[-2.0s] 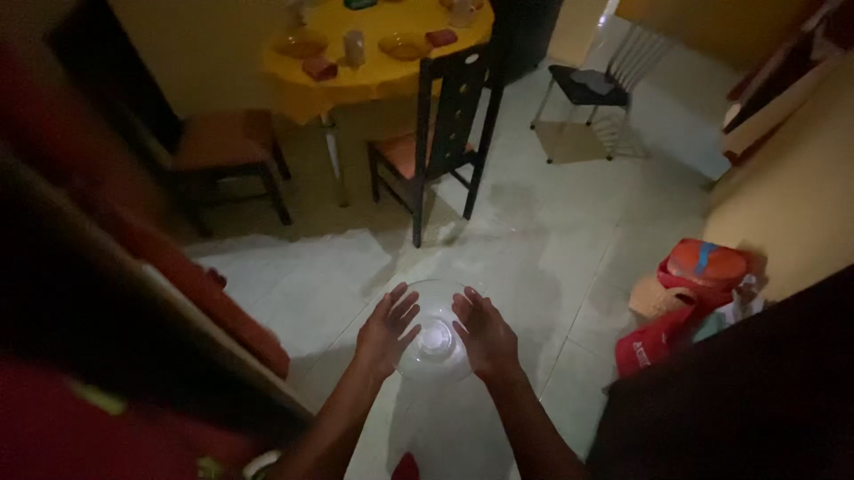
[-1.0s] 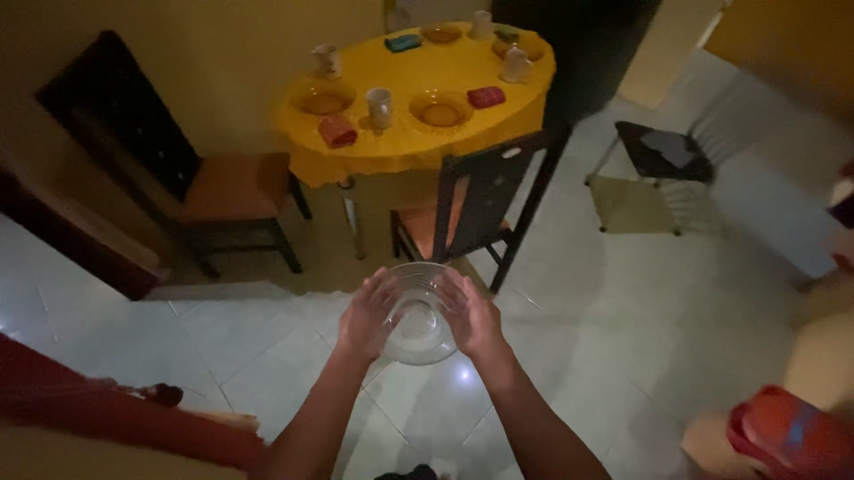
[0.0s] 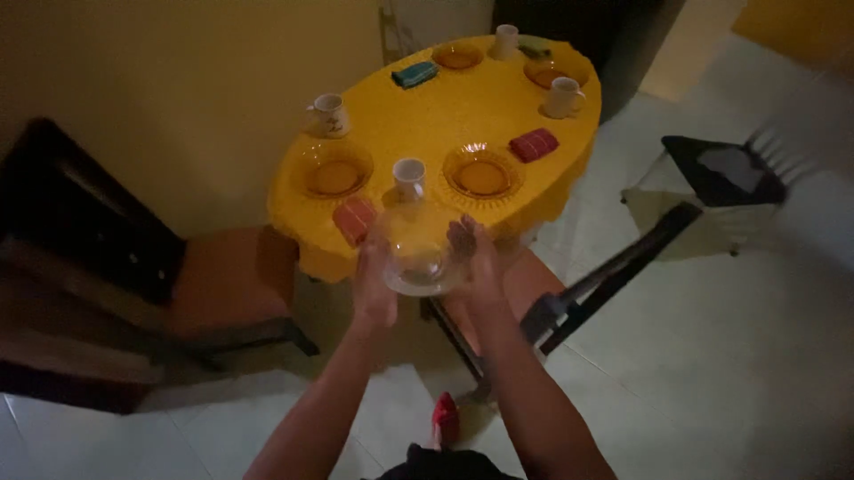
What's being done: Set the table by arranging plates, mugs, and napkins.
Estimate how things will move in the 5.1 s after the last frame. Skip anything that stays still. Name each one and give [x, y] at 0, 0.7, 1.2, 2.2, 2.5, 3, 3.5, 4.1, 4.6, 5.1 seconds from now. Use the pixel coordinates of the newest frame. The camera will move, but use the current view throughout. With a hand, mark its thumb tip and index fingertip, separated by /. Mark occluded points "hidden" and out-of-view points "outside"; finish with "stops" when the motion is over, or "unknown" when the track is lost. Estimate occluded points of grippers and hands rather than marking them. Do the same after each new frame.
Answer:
clear glass bowl: [419, 249] [428, 114] [430, 112] [436, 133] [437, 129] [435, 123] [436, 134] [432, 126] [432, 123] [439, 121]
left hand: [380, 244]/[399, 234] [399, 106]/[395, 103] [401, 97]/[406, 103] [404, 121]/[409, 128] [403, 119]/[411, 127] [404, 122]/[411, 130] [406, 126]/[410, 137] [402, 121]/[408, 132] [403, 119]/[409, 127] [399, 124]/[393, 125]
right hand: [478, 224]/[462, 217] [473, 96]/[464, 95] [471, 103]/[463, 104] [474, 128]/[462, 132] [476, 122]/[466, 126] [469, 105]/[461, 111] [469, 133]/[462, 135] [465, 128]/[456, 130] [464, 120]/[454, 126] [470, 138]/[466, 141]

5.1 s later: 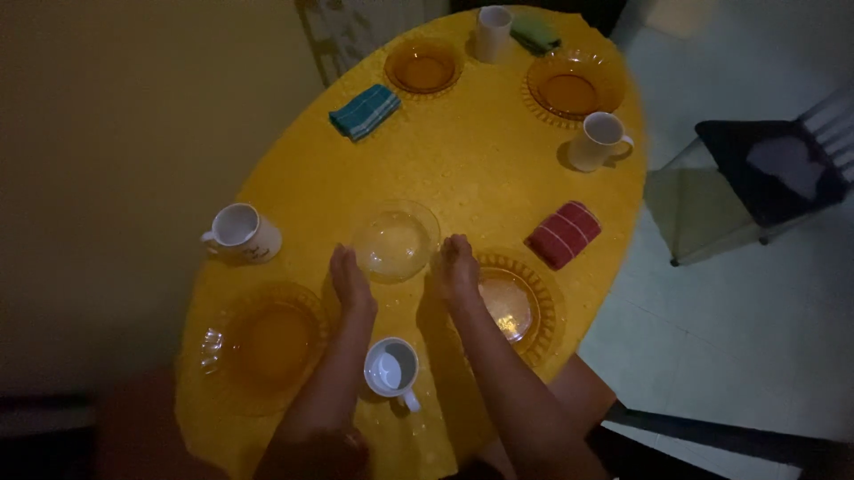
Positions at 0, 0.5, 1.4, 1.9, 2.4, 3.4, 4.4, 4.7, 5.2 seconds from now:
dark wooden chair with orange seat: [634, 433] [634, 433] [634, 433] [634, 433] [634, 433] [593, 418] [601, 404] [609, 404] [448, 356]
left hand: [349, 251]/[339, 243] [381, 277]/[390, 260] [514, 424]/[524, 397] [647, 463]/[648, 436] [743, 474]/[741, 452] outside/[675, 471] outside/[697, 465] [748, 455]/[712, 441] outside
right hand: [459, 236]/[451, 233] [459, 264]/[435, 252] [594, 434]/[570, 401] outside outside/[810, 449] [707, 456]/[693, 442] [703, 441]/[688, 426] [746, 448]/[718, 429] outside

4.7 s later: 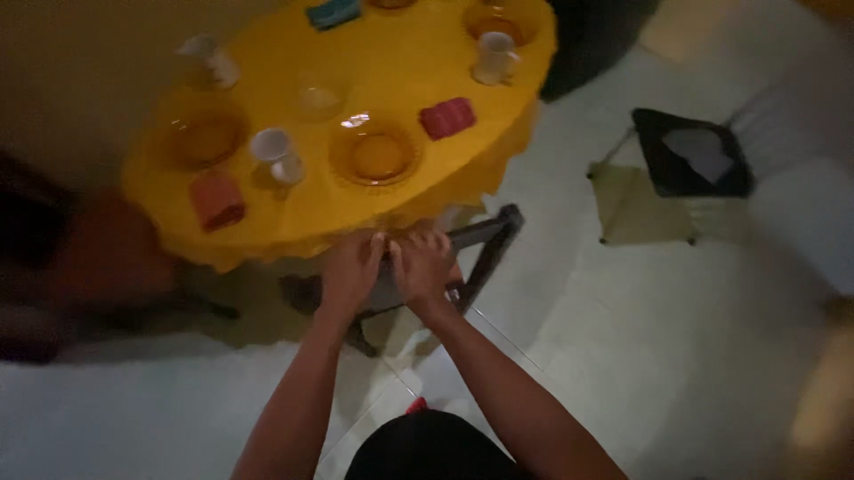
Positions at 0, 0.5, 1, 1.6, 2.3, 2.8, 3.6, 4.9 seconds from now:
dark wooden chair with orange seat: [400, 273] [341, 243] stops
metal chair with black seat: [707, 153] [707, 153] [707, 153] [707, 153] [689, 163] [649, 166] [631, 138] [562, 141]
left hand: [381, 235]/[376, 235] [633, 230]/[631, 221] [736, 243]/[727, 245] [828, 196]/[821, 212] [846, 139]/[839, 144] [807, 126]/[817, 134] [762, 96]/[758, 99] [687, 73]/[675, 76]
right hand: [395, 242]/[395, 238] [634, 231]/[608, 227] [747, 260]/[733, 249] outside/[844, 194] outside outside [834, 41]/[825, 51] [675, 43]/[673, 50]

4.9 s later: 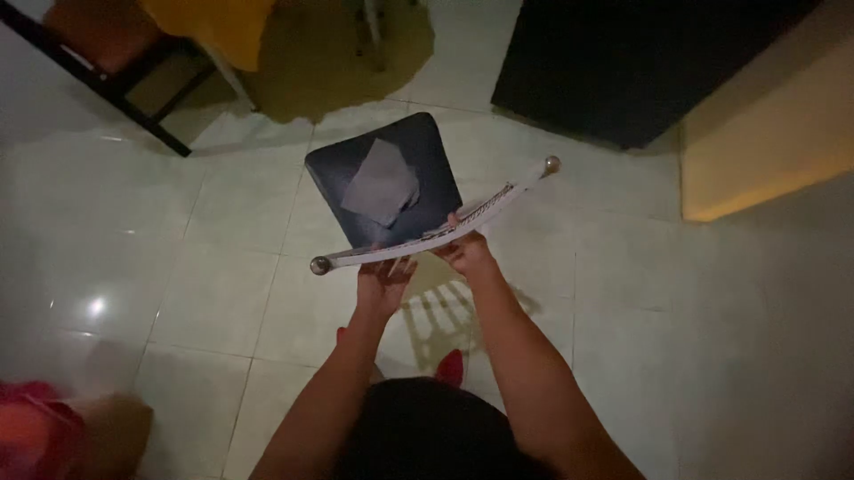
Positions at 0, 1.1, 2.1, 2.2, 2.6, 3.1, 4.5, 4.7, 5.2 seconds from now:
metal chair with black seat: [407, 213] [338, 174] [319, 61] [318, 54] [310, 40] [309, 39] outside stops
left hand: [372, 247]/[386, 241] [262, 190]/[292, 178] [245, 63]/[254, 84] [241, 56]/[251, 78] [237, 34]/[238, 60] [260, 40]/[263, 49] [231, 66]/[221, 75] [186, 59]/[192, 61] outside
right hand: [456, 220]/[453, 226] [391, 148]/[388, 159] [363, 31]/[363, 33] [361, 16]/[375, 25] [357, 13]/[365, 21] [341, 11]/[346, 22] [319, 42]/[314, 48] [265, 23]/[258, 30] outside

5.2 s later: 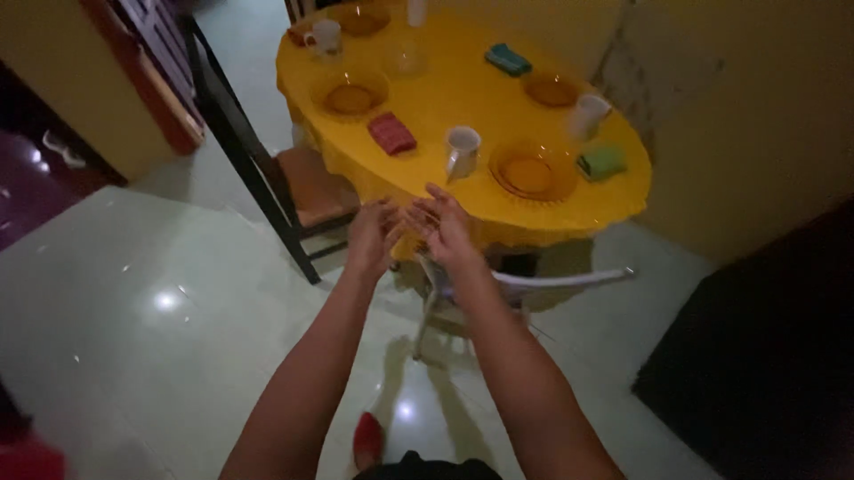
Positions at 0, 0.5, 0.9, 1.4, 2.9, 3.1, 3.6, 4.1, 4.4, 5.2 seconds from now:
white mug: [462, 152] [462, 152] [462, 152] [438, 182] [431, 179] stops
amber glass plate: [532, 172] [532, 172] [532, 172] [532, 172] [534, 215] [533, 203] [521, 213] stops
amber glass plate: [351, 95] [351, 95] [351, 95] [351, 95] [351, 95] [351, 95] [351, 95] [328, 125] [322, 132] [314, 130]
left hand: [382, 203]/[388, 195] [397, 157]/[408, 156] [415, 164]/[421, 164] [429, 169]/[429, 170] [516, 183]/[508, 182] [522, 180]/[525, 179] [425, 117]/[426, 111] [311, 110]/[304, 95] [299, 116]/[285, 104] [321, 97]/[317, 78]
right hand: [433, 196]/[428, 185] [441, 152]/[448, 146] [457, 167]/[455, 170] [450, 183]/[453, 180] [566, 247]/[580, 252] [558, 225]/[567, 232] [446, 131]/[461, 121] [371, 154]/[381, 142] [370, 142]/[364, 147] [374, 123]/[383, 118]

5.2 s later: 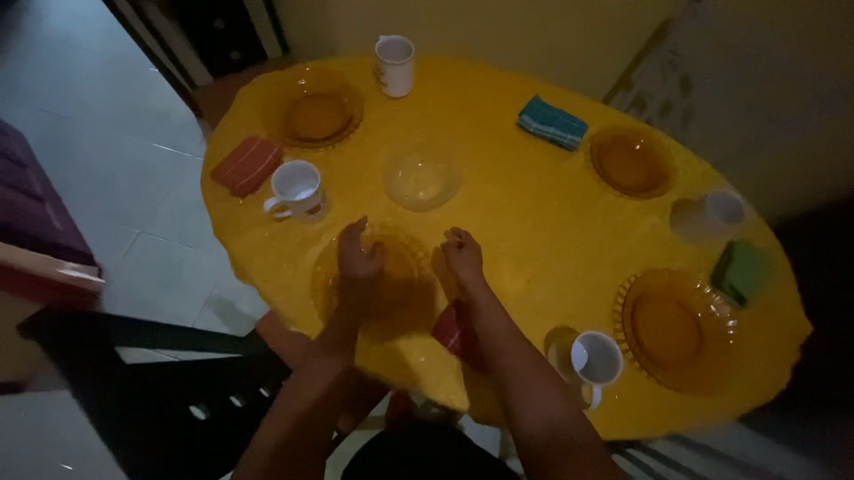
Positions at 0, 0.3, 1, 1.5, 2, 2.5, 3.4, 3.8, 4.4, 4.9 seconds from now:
clear glass bowl: [423, 175] [423, 175] [459, 179] [487, 186] [500, 187] [513, 203] stops
amber glass plate: [378, 281] [378, 281] [378, 281] [378, 281] [378, 281] [378, 281] [396, 295] [410, 293] [413, 306] [413, 306]
dark red checked napkin: [460, 332] [460, 332] [460, 332] [460, 332] [460, 332] [460, 332] [460, 332] [460, 332] [505, 340] [487, 343]
left hand: [379, 244]/[363, 217] [399, 217]/[400, 205] [441, 189]/[426, 180] [466, 199]/[448, 179] [479, 222]/[474, 206] [405, 230]/[401, 223] [347, 286]/[337, 280] [374, 291]/[351, 269] [507, 343]/[503, 320] [481, 347]/[485, 335]
right hand: [447, 243]/[452, 227] [449, 205]/[449, 198] [475, 209]/[485, 186] [507, 203]/[512, 193] [527, 206]/[543, 189] [465, 204]/[465, 193] [440, 271]/[446, 253] [463, 283]/[468, 259] [515, 354]/[525, 328] [483, 368]/[504, 335]

